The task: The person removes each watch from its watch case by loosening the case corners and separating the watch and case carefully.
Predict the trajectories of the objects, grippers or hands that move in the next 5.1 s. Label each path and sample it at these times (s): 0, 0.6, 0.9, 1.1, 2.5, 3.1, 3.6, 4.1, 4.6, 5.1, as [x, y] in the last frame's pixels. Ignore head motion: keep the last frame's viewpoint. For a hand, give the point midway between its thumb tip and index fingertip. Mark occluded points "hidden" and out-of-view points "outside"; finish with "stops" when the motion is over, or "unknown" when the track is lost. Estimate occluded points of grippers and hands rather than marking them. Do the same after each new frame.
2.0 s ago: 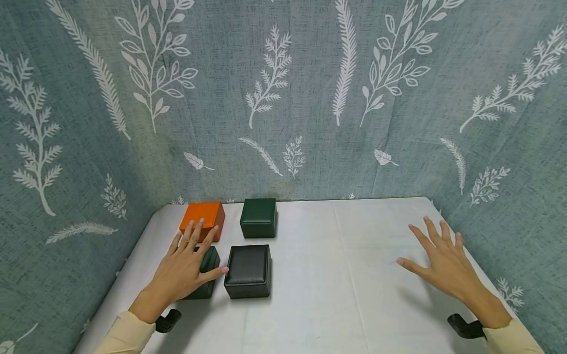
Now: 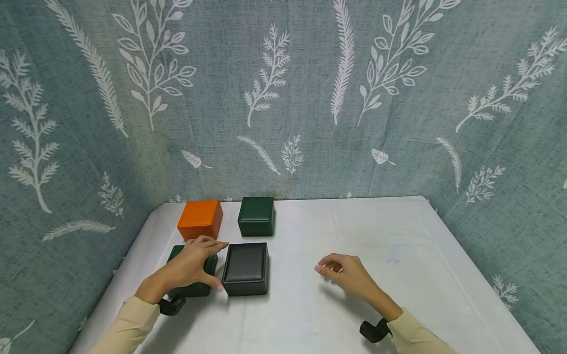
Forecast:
black watch box: [245, 268] [245, 268] [245, 268] [245, 268] [255, 265] [275, 262] [295, 264] [314, 269] [329, 272] [334, 275]
left hand: [220, 263] [221, 263] [222, 262] [221, 263] [231, 260] [252, 256] [272, 257] [292, 261] [307, 265] [313, 268]
right hand: [309, 266] [283, 280] [272, 285] [266, 287] [264, 280] [283, 277] [303, 279] [321, 285] [335, 289] [341, 291]

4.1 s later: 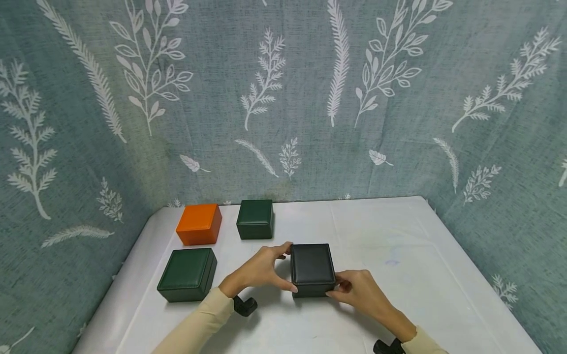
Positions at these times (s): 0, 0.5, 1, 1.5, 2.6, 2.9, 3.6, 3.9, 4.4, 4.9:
black watch box: [313, 270] [327, 273] [333, 276] stops
left hand: [290, 263] [305, 267] [311, 270] [306, 270] [306, 275] stops
right hand: [320, 286] [334, 291] [340, 292] [347, 278] [338, 271] [338, 271] [337, 269] [337, 267] [337, 262] [338, 256]

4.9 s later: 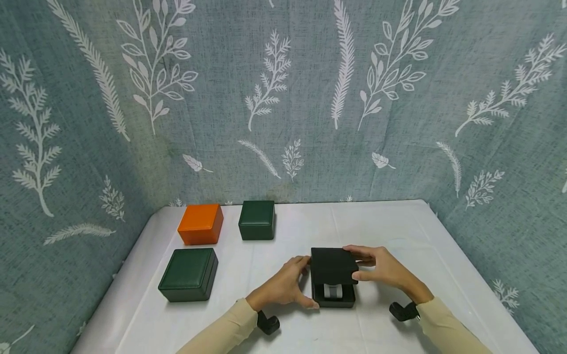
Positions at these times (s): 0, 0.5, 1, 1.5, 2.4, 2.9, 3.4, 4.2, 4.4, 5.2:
right hand: [340, 259] [340, 250] [343, 245] [341, 242] [345, 256] [341, 273] [339, 278] stops

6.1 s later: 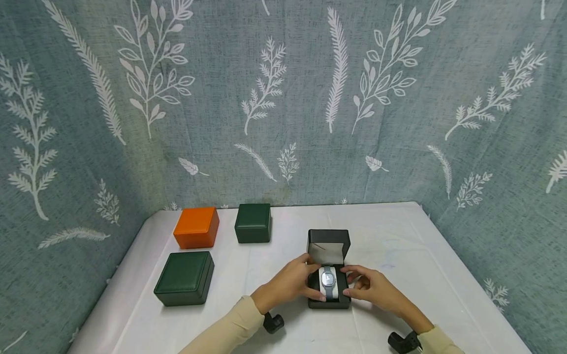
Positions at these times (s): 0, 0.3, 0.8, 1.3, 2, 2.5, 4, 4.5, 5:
blue-grey wristwatch: [328, 281] [328, 281] [329, 281] [328, 278] [331, 275] [333, 276] [338, 274] stops
right hand: [334, 279] [334, 279] [334, 279] [334, 279] [334, 271] [328, 273] stops

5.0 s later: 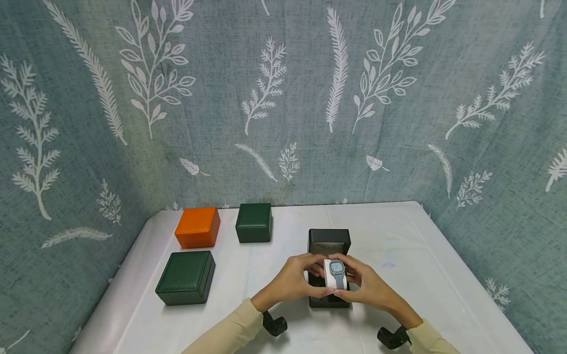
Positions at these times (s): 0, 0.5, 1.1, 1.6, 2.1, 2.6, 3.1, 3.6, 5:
blue-grey wristwatch: [338, 271] [339, 272] [339, 270] [341, 273] [342, 270] [340, 271] [343, 272] [356, 268] [397, 271]
right hand: [324, 271] [326, 272] [326, 269] [327, 272] [328, 268] [329, 270] [331, 272] [343, 268] [385, 269]

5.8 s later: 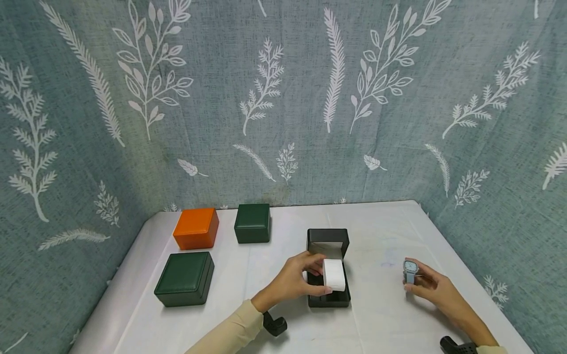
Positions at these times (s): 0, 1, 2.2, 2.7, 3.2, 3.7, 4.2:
blue-grey wristwatch: [410, 269] [397, 271] [403, 272] [403, 271] [405, 271] [404, 272] hidden
right hand: [399, 269] [399, 269] [400, 270] [401, 269] [402, 264] [394, 262] [375, 268]

